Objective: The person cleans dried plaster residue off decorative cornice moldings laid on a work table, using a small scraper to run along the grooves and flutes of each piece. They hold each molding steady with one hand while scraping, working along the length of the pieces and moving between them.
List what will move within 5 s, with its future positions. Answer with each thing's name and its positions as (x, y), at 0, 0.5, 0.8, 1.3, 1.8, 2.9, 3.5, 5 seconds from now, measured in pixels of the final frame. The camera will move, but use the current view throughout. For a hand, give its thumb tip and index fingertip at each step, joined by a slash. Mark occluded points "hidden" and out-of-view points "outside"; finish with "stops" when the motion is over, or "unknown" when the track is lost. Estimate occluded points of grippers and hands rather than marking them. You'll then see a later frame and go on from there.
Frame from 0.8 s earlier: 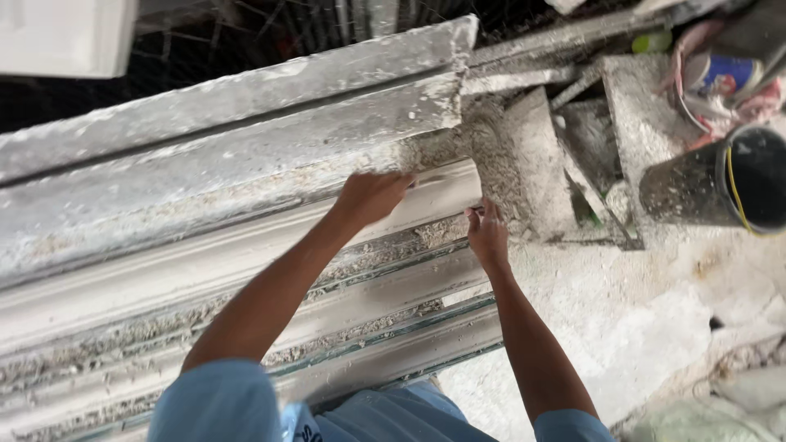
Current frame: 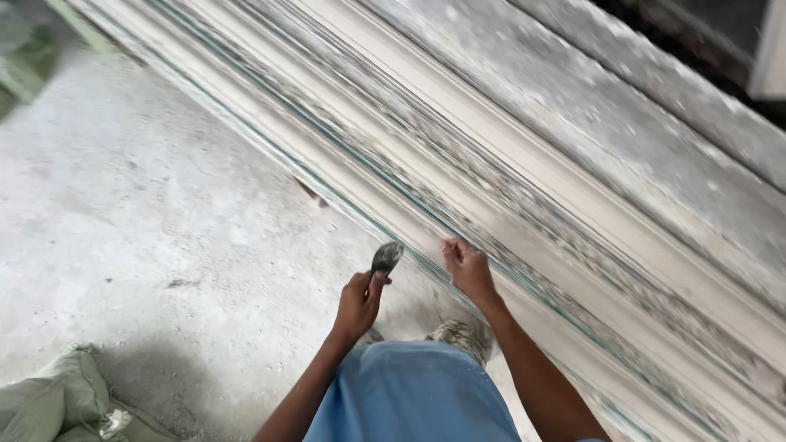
small metal scraper with purple handle: (383, 266) (283, 198) (223, 93) outside outside outside outside outside
left hand: (377, 271)/(383, 280) (278, 188)/(283, 213) (217, 88)/(239, 109) outside outside outside outside outside
right hand: (444, 248)/(442, 252) (367, 163)/(371, 181) (228, 120)/(230, 85) outside outside (274, 61)/(292, 60) (302, 69)/(325, 67) (294, 57)/(317, 63)

